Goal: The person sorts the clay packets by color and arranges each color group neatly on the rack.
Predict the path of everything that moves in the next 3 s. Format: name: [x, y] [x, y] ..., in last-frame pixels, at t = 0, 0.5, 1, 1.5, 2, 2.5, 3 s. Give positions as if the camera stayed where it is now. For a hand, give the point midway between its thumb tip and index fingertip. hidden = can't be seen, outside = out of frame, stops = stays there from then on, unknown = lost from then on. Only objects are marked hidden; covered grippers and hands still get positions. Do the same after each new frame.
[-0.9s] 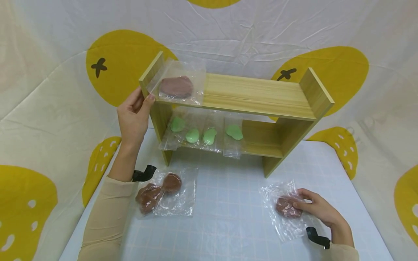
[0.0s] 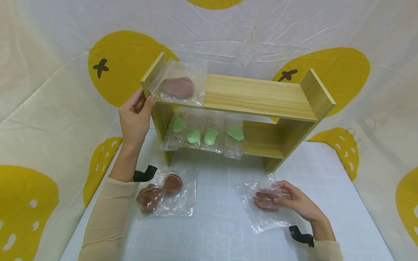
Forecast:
brown clay in clear bag: [265, 202] [256, 200] [249, 194] [236, 184] [230, 155] [227, 107] [225, 70]
right hand: [274, 196] [265, 194] [261, 189] [249, 177] [247, 149] [247, 101] [241, 62]

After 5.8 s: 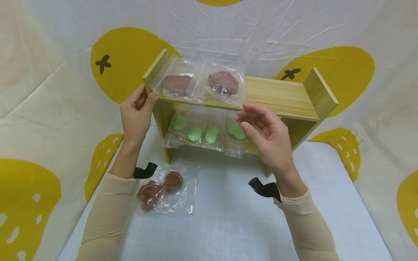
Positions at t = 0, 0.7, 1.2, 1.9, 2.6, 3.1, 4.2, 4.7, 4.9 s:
right hand: [243, 116] [226, 158] [217, 172] [208, 179] [194, 182] [185, 186] stops

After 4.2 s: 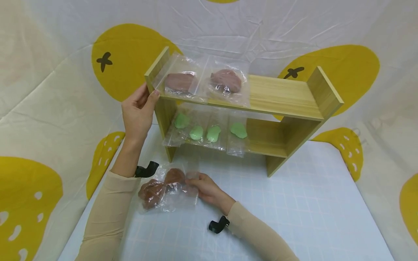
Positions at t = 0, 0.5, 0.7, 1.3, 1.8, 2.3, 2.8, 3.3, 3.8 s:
round brown clay in clear bag: [179, 183] [180, 183] [182, 183] [187, 187] [197, 187] [220, 170] [260, 137] [280, 80] [275, 65]
right hand: [184, 181] [185, 182] [186, 181] [192, 184] [204, 181] [228, 166] [268, 133] [289, 76] [286, 57]

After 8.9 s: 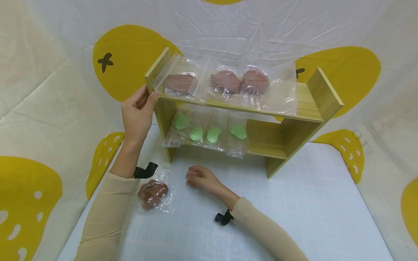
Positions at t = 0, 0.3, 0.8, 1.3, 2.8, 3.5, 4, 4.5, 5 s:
lumpy brown clay in clear bag: [153, 194] [153, 194] [153, 194] [153, 194] [152, 192] [163, 186] [161, 188] [158, 187] [165, 184]
right hand: [187, 175] [180, 178] [173, 179] [167, 173] [171, 175] [184, 169] [174, 181] [168, 184] [174, 177]

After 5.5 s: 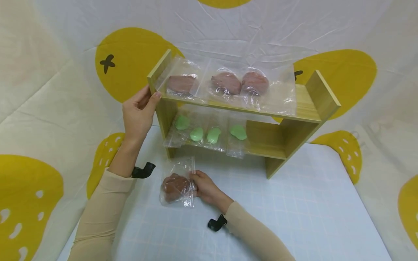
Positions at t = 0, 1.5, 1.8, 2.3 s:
lumpy brown clay in clear bag: [177, 186] [200, 181] [215, 169] [257, 137]
right hand: [186, 177] [210, 176] [228, 165] [273, 134]

